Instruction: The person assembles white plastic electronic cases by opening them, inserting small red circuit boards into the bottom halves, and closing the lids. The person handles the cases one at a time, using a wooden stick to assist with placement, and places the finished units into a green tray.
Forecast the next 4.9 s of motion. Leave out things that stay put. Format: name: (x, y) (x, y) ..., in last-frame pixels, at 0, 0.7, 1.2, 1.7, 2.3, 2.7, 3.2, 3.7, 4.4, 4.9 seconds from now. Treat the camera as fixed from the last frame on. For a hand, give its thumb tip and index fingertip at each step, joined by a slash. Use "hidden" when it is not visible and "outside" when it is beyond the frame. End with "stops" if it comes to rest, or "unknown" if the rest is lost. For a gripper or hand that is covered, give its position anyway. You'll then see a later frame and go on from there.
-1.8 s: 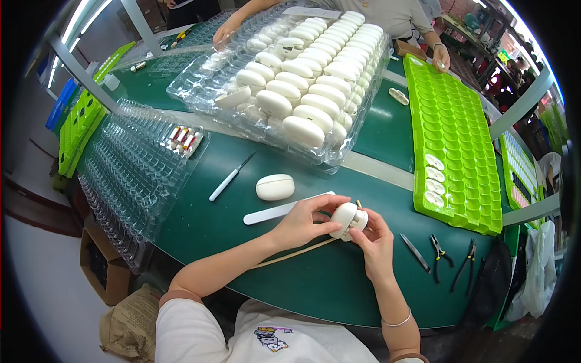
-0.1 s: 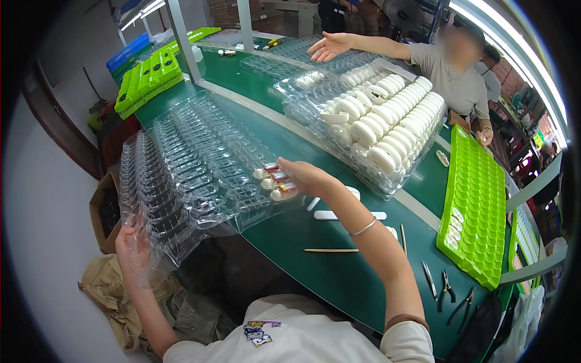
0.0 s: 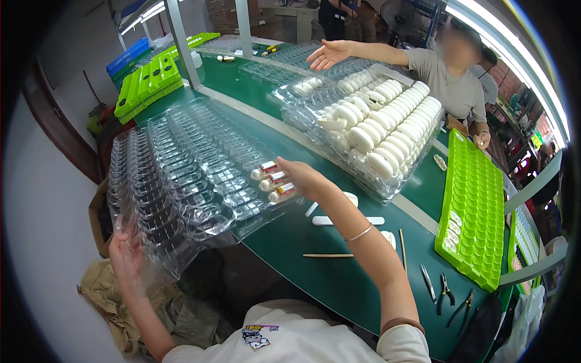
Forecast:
clear plastic tray with three battery modules: (192, 180) (293, 70) (396, 85) (404, 73) (433, 63) (496, 146) stops
stack of clear trays filled with white cases: (365, 123) (365, 123) (365, 123) (365, 123) (365, 123) (365, 123) (365, 123) (373, 117) (374, 115) (366, 121)
left hand: (124, 234)/(120, 214) (141, 134)/(137, 106) (225, 105)/(219, 84) (274, 86)/(260, 75) (381, 61)/(379, 64) (401, 81)/(394, 82) (349, 93)/(334, 84) (270, 95)/(271, 99) (272, 101)/(278, 101) (265, 109)/(269, 108)
right hand: (279, 157)/(266, 172) (375, 79)/(362, 84) (431, 97)/(416, 99) (458, 99)/(443, 99) (480, 150)/(476, 150) (479, 204)/(479, 201) (448, 191)/(446, 185) (413, 156)/(412, 165) (411, 157)/(413, 166) (408, 161)/(410, 167)

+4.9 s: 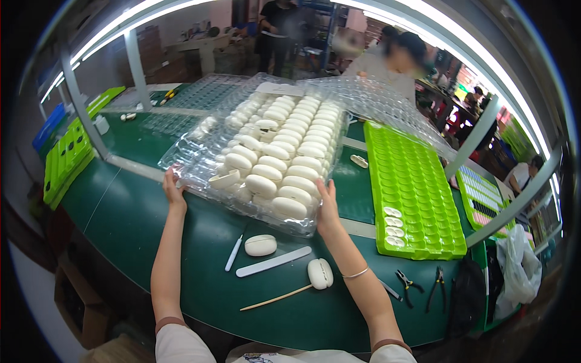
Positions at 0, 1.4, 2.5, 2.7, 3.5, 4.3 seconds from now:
stack of clear trays filled with white cases: (268, 150) (263, 148) (262, 150) (262, 152) (263, 165) (263, 165)
white earbud case with hinged lid: (261, 245) (261, 245) (261, 245) (261, 245) (262, 247) (304, 270)
left hand: (167, 170)/(172, 166) (153, 182)/(155, 177) (155, 184)/(154, 177) (155, 183)/(152, 178) (260, 258)/(259, 241) (302, 282)/(298, 255)
right hand: (320, 179)/(327, 180) (310, 189)/(325, 188) (409, 234)/(418, 223) (390, 240)/(399, 223) (347, 263)/(347, 249) (410, 237)/(401, 240)

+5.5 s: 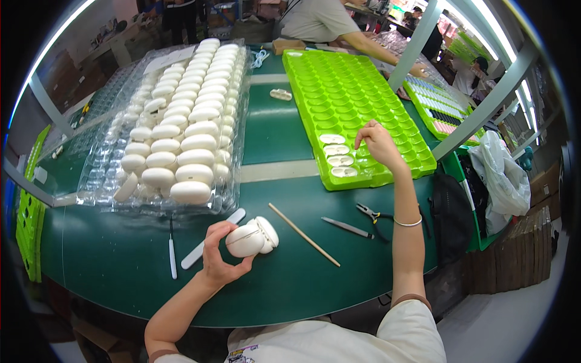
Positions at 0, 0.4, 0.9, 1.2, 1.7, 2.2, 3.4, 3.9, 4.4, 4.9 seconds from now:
white earbud case with hinged lid: (245, 240) (261, 237) (275, 250) (273, 251) (273, 246) (276, 255) (276, 266) (287, 286) (287, 278) (284, 275)
left hand: (251, 252)/(229, 229) (264, 251)/(243, 219) (271, 261)/(269, 236) (266, 259)/(265, 236) (256, 252)/(258, 227) (278, 285)/(268, 241) (264, 269)/(264, 259) (275, 287)/(274, 277) (269, 278)/(267, 270) (280, 281)/(273, 271)
right hand: (364, 134)/(354, 133) (316, 190)/(313, 165) (277, 257)/(287, 231) (276, 261)/(287, 231) (277, 264)/(278, 233) (286, 254)/(287, 250) (280, 267)/(265, 237) (289, 294)/(277, 278) (288, 286)/(279, 267) (286, 286)/(280, 284)

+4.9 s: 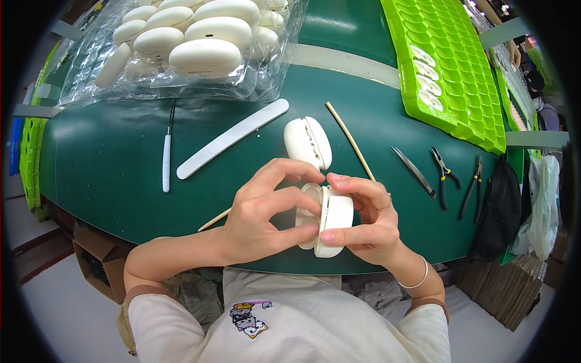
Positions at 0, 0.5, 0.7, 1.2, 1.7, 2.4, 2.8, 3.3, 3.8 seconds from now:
white earbud case with hinged lid: (327, 221) (334, 207) (335, 205) (331, 210) (350, 192) (364, 112) stops
empty white case bottom shell: (113, 65) (113, 65) (113, 65) (113, 65) (113, 65) (105, 59) (303, 148) (332, 172) (312, 181)
left hand: (317, 226)/(313, 211) (311, 219)/(319, 196) (321, 229)/(327, 202) (316, 231)/(326, 203) (315, 222)/(324, 188) (116, 64)/(109, 60) (303, 168)/(313, 95) (312, 199)/(318, 148) (348, 218)/(318, 145)
right hand: (322, 235)/(321, 236) (324, 227)/(335, 191) (323, 218)/(341, 195) (319, 227)/(335, 200) (349, 204)/(366, 166) (385, 115)/(388, 90) (345, 194)/(342, 107) (328, 206)/(351, 181) (305, 212)/(331, 205)

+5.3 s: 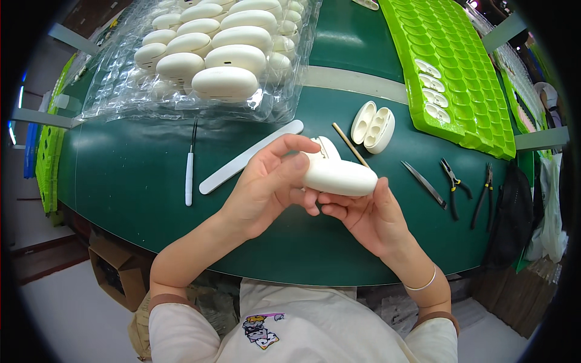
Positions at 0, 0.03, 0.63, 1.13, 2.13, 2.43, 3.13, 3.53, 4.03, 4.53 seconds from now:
empty white case bottom shell: (340, 177) (340, 177) (334, 207) (333, 193) (320, 209) (332, 202) (335, 180) (321, 198) (323, 199) (304, 207)
left hand: (299, 158)/(318, 151) (298, 154)/(317, 149) (335, 238)/(357, 167) (322, 220)/(321, 181) (299, 170)/(297, 188) (287, 143)/(309, 157) (316, 208)/(324, 151) (315, 230)/(310, 166) (320, 236)/(310, 177) (306, 179)/(305, 157)
right hand: (392, 169)/(333, 171) (390, 167)/(329, 169) (362, 187)/(328, 188) (334, 217)/(353, 181) (315, 234)/(327, 218) (329, 235)/(340, 212) (359, 200)/(358, 166) (337, 218)/(349, 199) (338, 227)/(354, 199) (323, 237)/(337, 216)

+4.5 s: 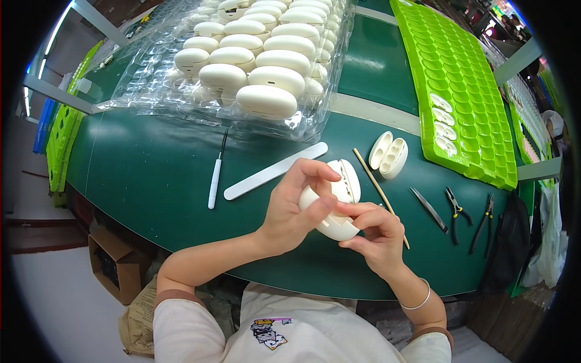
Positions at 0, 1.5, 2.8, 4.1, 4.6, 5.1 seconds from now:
empty white case bottom shell: (329, 218) (84, 108) (112, 103) hidden (145, 86) (105, 71)
left hand: (332, 194)/(332, 175) (87, 105)/(89, 96) (116, 106)/(112, 98) (155, 70)/(152, 60) (142, 89)/(147, 83) (101, 74)/(101, 68)
right hand: (338, 248)/(353, 230) (293, 269)/(284, 255) (287, 269)/(270, 247) (286, 266)/(266, 248) (280, 271)/(258, 249) (279, 268)/(260, 249)

